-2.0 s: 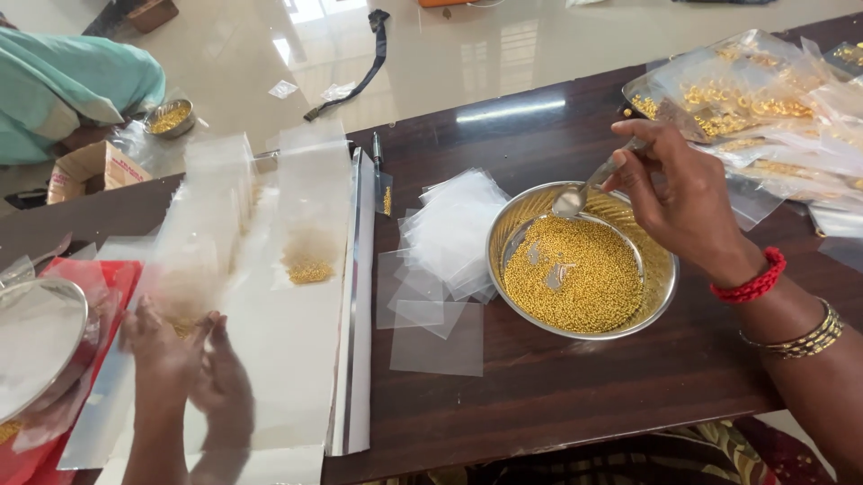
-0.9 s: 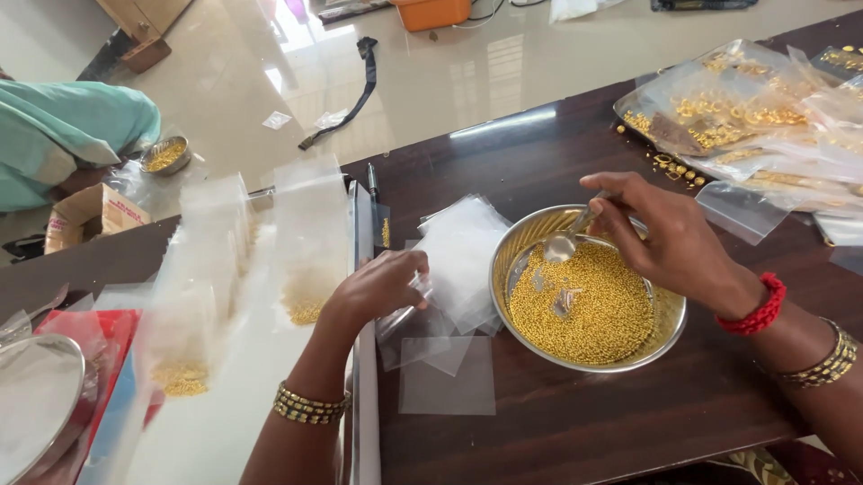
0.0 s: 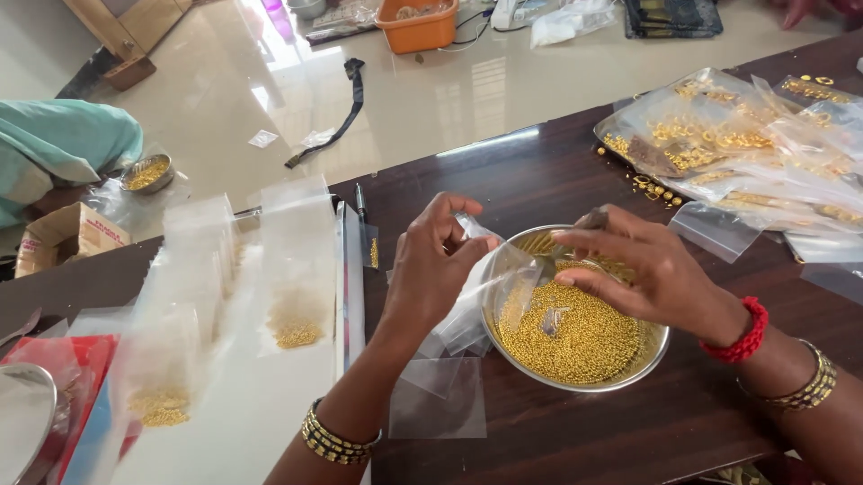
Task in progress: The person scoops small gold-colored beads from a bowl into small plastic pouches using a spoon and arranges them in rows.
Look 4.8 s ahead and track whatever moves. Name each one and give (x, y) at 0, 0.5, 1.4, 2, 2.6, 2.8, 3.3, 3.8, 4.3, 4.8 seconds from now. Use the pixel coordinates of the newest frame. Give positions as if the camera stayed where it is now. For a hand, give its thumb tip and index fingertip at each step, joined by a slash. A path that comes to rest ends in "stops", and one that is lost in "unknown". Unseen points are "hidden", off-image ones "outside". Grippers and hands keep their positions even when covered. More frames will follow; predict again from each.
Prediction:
small steel spoon: (561, 248) (555, 258) (570, 245) (574, 223) (530, 268) (533, 272) (547, 255) (580, 203) (587, 197) (580, 216)
small clear plastic pouch: (496, 269) (513, 277) (529, 260) (486, 237) (491, 245) (490, 248) (488, 246) (515, 269) (533, 277) (540, 288)
left hand: (494, 239)/(476, 216) (495, 238)/(488, 222) (524, 271)/(523, 242) (443, 231)/(461, 216) (445, 230)/(460, 220) (445, 233)/(459, 221) (447, 229)/(457, 218) (473, 251)/(485, 242) (502, 269)/(502, 252) (510, 278)/(510, 260)
right hand: (567, 288)/(556, 234) (541, 295)/(543, 254) (557, 267)/(569, 258) (583, 214)/(578, 171) (546, 253)/(529, 231) (546, 255)/(529, 234) (562, 232)/(551, 212) (610, 179)/(602, 158) (628, 171)/(620, 145) (613, 189)/(604, 156)

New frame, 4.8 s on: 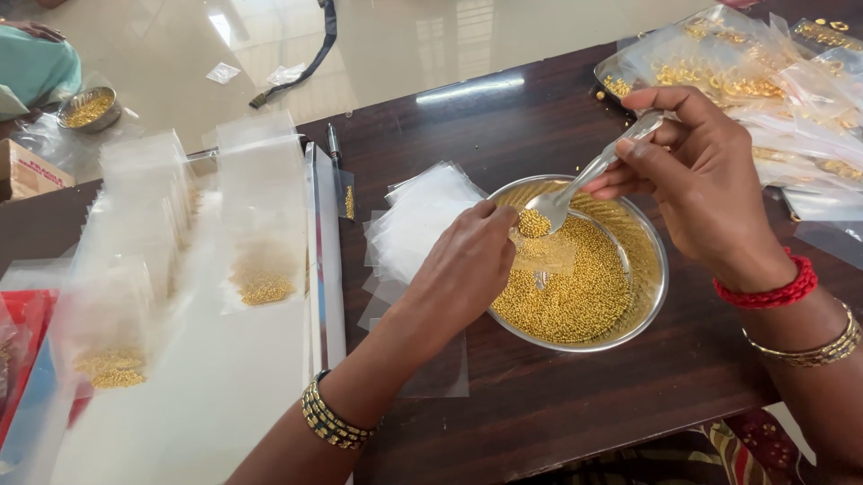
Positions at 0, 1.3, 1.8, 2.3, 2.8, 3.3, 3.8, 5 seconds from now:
small steel spoon: (593, 171) (596, 171) (646, 140) (637, 167) (619, 167) (622, 168) (619, 170) (609, 180)
small clear plastic pouch: (542, 251) (543, 242) (550, 241) (391, 217) (273, 293) (273, 293) hidden (275, 289)
left hand: (511, 239)/(511, 220) (510, 232)/(515, 215) (510, 227)/(516, 207) (333, 210)/(352, 193) (220, 284)/(232, 280) (288, 290)/(201, 245) (307, 263)/(231, 230) (312, 310)/(260, 283)
right hand: (634, 140)/(627, 102) (630, 150)/(639, 104) (693, 121)/(727, 82) (668, 150)/(693, 105) (651, 147)/(669, 116) (650, 148)/(664, 114) (642, 154)/(656, 114) (637, 161)/(647, 126)

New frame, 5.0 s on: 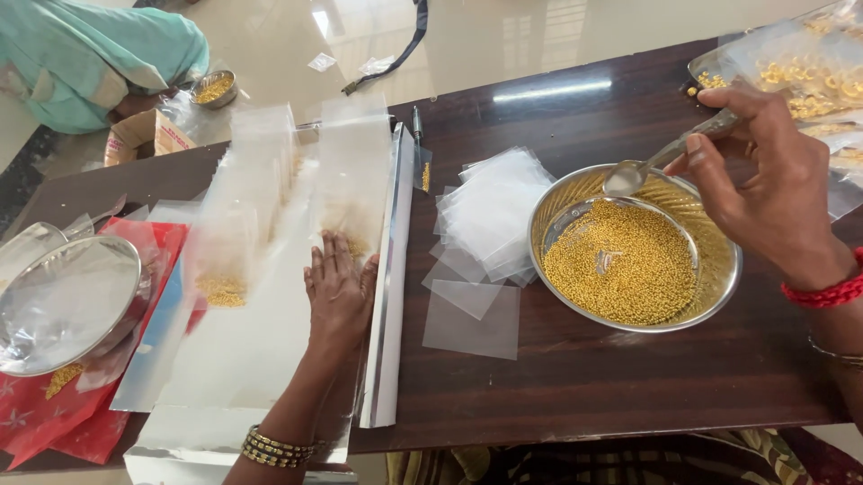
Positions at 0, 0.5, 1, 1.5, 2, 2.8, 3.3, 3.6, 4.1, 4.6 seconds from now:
small steel spoon: (666, 154) (668, 155) (664, 161) (665, 161) (641, 165) (600, 211) (609, 183) (614, 164) (835, 235) (845, 243)
small clear plastic pouch: (347, 240) (347, 245) (346, 259) (346, 251) (439, 203) (532, 224) (345, 207) (344, 235) (354, 245) (355, 246)
left hand: (375, 260)/(334, 235) (361, 254)/(321, 230) (339, 250)/(327, 233) (327, 246)/(315, 245) (431, 199)/(419, 181) (513, 211)/(506, 210) (329, 184)/(320, 173) (334, 213)/(325, 203) (338, 234)/(331, 220) (341, 237)/(328, 231)
right hand: (697, 136)/(709, 99) (694, 137)/(703, 103) (684, 145)/(691, 108) (687, 147)/(693, 110) (674, 169)/(655, 149) (616, 218)/(606, 197) (629, 184)/(617, 158) (631, 165)/(622, 138) outside outside

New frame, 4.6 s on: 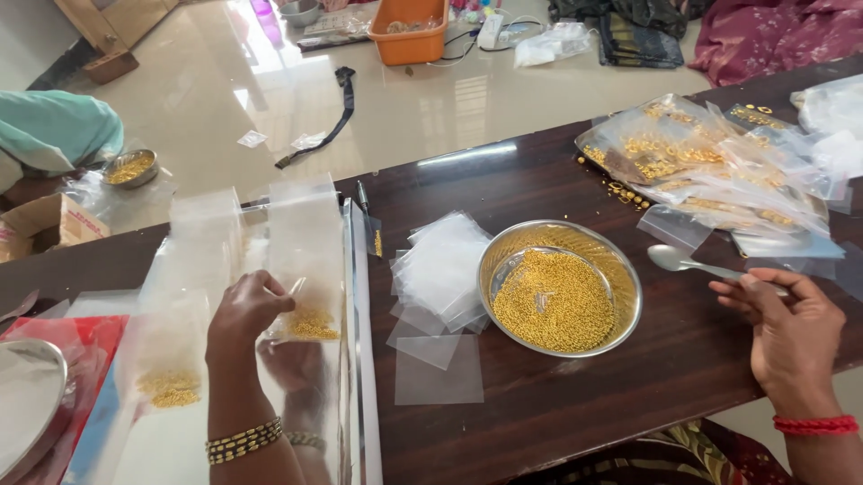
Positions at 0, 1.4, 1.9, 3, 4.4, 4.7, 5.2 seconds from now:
small clear plastic pouch: (307, 313) (315, 333) (312, 335) (309, 333) stops
left hand: (293, 305)/(278, 300) (294, 255)/(284, 288) (290, 255)/(281, 285) (285, 247)/(275, 272) (451, 289)/(432, 243) (453, 289)/(432, 244) (454, 289)/(432, 236)
right hand: (749, 277)/(749, 277) (733, 277)/(733, 275) (730, 280)/(732, 277) (850, 297)/(840, 295) (768, 309)/(765, 304) (766, 308)/(762, 304) (759, 301)/(756, 303)

